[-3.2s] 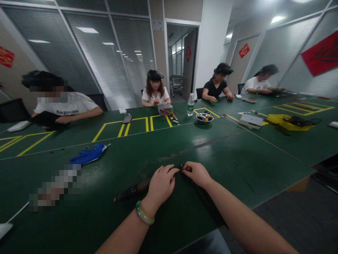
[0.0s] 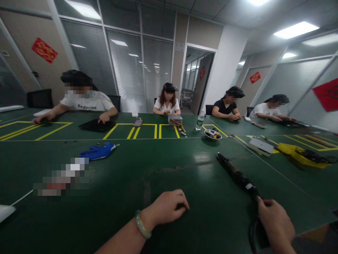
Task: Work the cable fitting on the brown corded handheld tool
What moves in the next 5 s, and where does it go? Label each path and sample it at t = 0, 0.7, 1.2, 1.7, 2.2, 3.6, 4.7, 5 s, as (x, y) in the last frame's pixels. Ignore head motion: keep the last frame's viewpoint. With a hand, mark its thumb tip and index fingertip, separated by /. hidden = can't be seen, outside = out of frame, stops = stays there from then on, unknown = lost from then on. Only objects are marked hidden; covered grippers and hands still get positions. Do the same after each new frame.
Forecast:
brown and black corded handheld tool: (236, 174) (233, 174) (231, 171) (211, 166) (152, 184) (147, 185) (150, 183) (149, 183)
left hand: (185, 211)/(189, 211) (185, 213)/(190, 211) (183, 214)/(189, 214) (185, 217)/(190, 217) (184, 216)/(191, 217) (175, 189)/(177, 176) (177, 186)/(181, 181) (177, 186)/(181, 181)
right hand: (259, 197)/(261, 204) (253, 206)/(252, 207) (238, 181)/(247, 178) (219, 177)/(220, 171) (168, 190)/(162, 178) (182, 193)/(183, 195) (186, 184)/(184, 184) (185, 185)/(184, 185)

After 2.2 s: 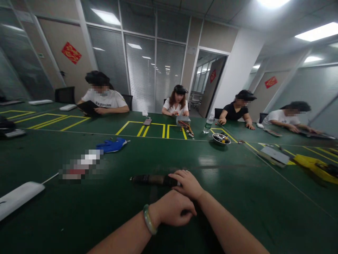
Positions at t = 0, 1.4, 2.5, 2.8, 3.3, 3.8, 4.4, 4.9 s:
brown and black corded handheld tool: (160, 180) (155, 180) (158, 179) (157, 178) (157, 179) (159, 179) (236, 176) (247, 180)
left hand: (189, 215)/(197, 217) (181, 188)/(183, 176) (183, 185)/(187, 181) (183, 185)/(187, 181) (183, 186)/(188, 180) (186, 190)/(192, 182) (186, 205)/(192, 207) (187, 205)/(192, 206)
right hand: (174, 188)/(169, 176) (188, 192)/(188, 195) (192, 185)/(190, 184) (191, 185)/(190, 185) (190, 183)/(190, 184) (190, 181)/(189, 182) (265, 193)/(267, 204) unknown

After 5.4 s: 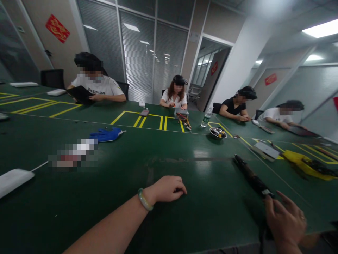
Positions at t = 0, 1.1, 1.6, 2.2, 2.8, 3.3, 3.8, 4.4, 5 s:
brown and black corded handheld tool: (252, 176) (170, 165) (149, 169) (152, 169) stops
left hand: (183, 194)/(187, 195) (185, 198)/(191, 200) (174, 168)/(178, 160) (179, 175)/(183, 167) (181, 171)/(182, 166) (183, 172)/(184, 169) (183, 175)/(185, 173) stops
right hand: (269, 197)/(268, 192) (181, 172)/(184, 163) (185, 167)/(186, 160) (186, 180)/(187, 179) (188, 178)/(189, 176) stops

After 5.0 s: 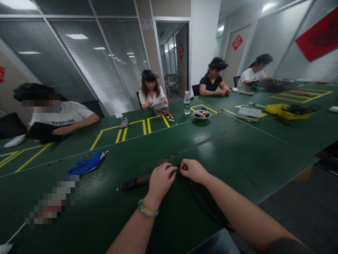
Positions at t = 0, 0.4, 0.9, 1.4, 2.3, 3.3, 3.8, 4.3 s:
left hand: (174, 172)/(177, 169) (175, 172)/(177, 168) (175, 172)/(177, 167) (175, 173)/(175, 169) (174, 173)/(176, 170) (173, 174)/(174, 169) (171, 178)/(173, 174) (172, 178)/(173, 175)

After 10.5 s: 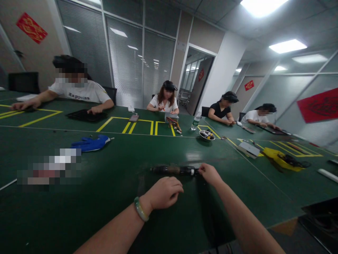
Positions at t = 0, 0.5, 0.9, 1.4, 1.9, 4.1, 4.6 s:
brown and black corded handheld tool: (174, 170) (238, 179) (236, 178) (233, 173) (202, 196) (138, 176) (141, 176)
left hand: (178, 195)/(184, 194) (179, 199)/(183, 200) (178, 198)/(183, 199) (178, 198)/(183, 198) (181, 196)/(188, 194) (167, 179)/(165, 169) (168, 179)/(170, 170)
right hand: (201, 171)/(200, 172) (261, 202)/(262, 208) (252, 203)/(255, 211) (238, 181)/(246, 182) (212, 213)/(210, 199) unknown

